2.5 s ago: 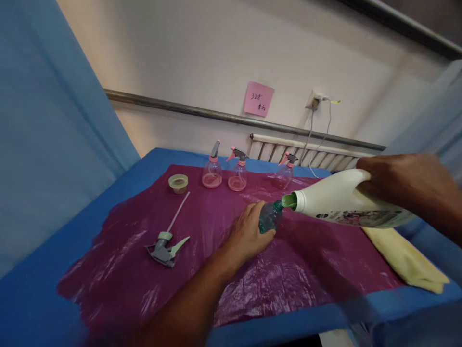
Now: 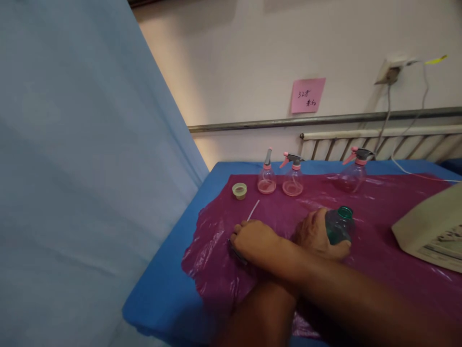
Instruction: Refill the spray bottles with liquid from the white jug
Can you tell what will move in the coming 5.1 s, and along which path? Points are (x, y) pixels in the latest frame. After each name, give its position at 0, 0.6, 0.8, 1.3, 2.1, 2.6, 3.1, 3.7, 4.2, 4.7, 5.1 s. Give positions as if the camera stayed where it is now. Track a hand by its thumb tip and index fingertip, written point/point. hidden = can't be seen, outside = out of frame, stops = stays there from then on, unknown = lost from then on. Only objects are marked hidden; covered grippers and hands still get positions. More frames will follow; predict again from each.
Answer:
teal spray bottle: (339, 227) (324, 228) (330, 222) (329, 221) (330, 221) (330, 222) (332, 222) (329, 221) stops
gray and green spray head: (235, 251) (325, 172) (436, 142) (371, 177) (350, 201) (340, 197) (344, 197) (338, 195) (341, 194) stops
left hand: (351, 247)/(328, 210) (331, 228)/(321, 208) (340, 237)/(327, 204) (339, 234)/(324, 203) (341, 235)/(331, 206) (341, 234)/(340, 206) (343, 233)/(340, 210) (342, 231)/(339, 207) (343, 233)/(335, 205) (342, 232)/(332, 208) (343, 234)/(327, 205)
right hand: (239, 242)/(238, 244) (325, 182)/(316, 167) (395, 158)/(396, 138) (359, 186)/(355, 175) (344, 211)/(338, 201) (336, 206)/(334, 196) (346, 205)/(336, 206) (329, 203)/(340, 196) (349, 202)/(334, 197) (330, 203)/(346, 200) (351, 203)/(338, 194)

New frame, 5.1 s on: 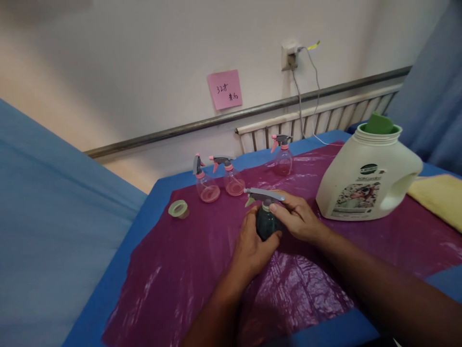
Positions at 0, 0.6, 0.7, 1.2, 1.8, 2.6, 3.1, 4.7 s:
teal spray bottle: (267, 222) (266, 223) (266, 223) (267, 223) (270, 223) (256, 175) stops
gray and green spray head: (263, 197) (267, 192) (266, 193) (269, 193) (270, 196) (256, 150) (251, 153) (251, 153)
clear pink spray bottle: (283, 162) (283, 162) (283, 162) (283, 162) (283, 162) (281, 159) (280, 158) (267, 223)
gray and pink spray head: (282, 141) (282, 141) (282, 141) (282, 141) (282, 141) (282, 141) (283, 142) (266, 199)
left hand: (278, 234)/(262, 207) (278, 231)/(268, 212) (278, 231)/(269, 211) (278, 231)/(267, 210) (279, 238)/(267, 210) (267, 229)/(254, 206) (268, 229)/(258, 206) unknown
right hand: (271, 207)/(260, 200) (258, 210)/(266, 200) (258, 210)/(264, 202) (269, 209)/(271, 203) (268, 217)/(270, 206) (254, 162)/(258, 162) (271, 162)/(270, 156) (261, 214)/(266, 202)

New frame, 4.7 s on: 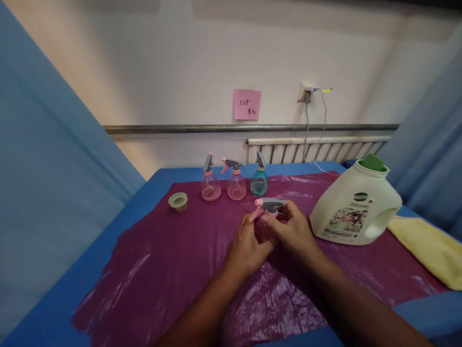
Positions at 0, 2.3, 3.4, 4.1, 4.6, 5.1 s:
clear pink spray bottle: (265, 228) (265, 231) (277, 234) (273, 229) (271, 226) (268, 222)
gray and pink spray head: (269, 205) (280, 214) (149, 318) (167, 280) stops
right hand: (263, 217)/(267, 208) (271, 218)/(271, 205) (165, 299)/(158, 302) (192, 257)/(171, 251) (363, 234)/(365, 222) (371, 203)/(372, 202)

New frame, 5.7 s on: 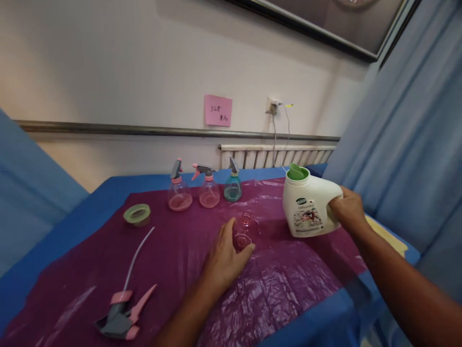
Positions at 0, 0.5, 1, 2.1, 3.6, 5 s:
white detergent jug: (309, 203) (309, 209) (310, 209) (319, 201) (325, 197) (326, 196)
right hand: (326, 197)/(325, 197) (322, 194)/(320, 193) (317, 192)/(315, 190) (324, 183)/(326, 182) (326, 179)/(330, 177) (326, 179)/(328, 176)

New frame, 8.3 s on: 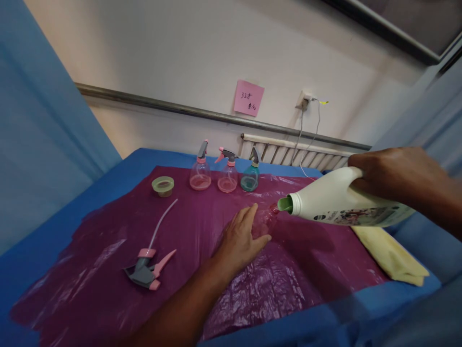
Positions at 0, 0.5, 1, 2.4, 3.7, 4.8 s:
right hand: (355, 179)/(359, 178) (355, 180)/(359, 177) (356, 179)/(359, 177) (357, 180)/(360, 177) (355, 182)/(360, 180) (358, 203)/(356, 201)

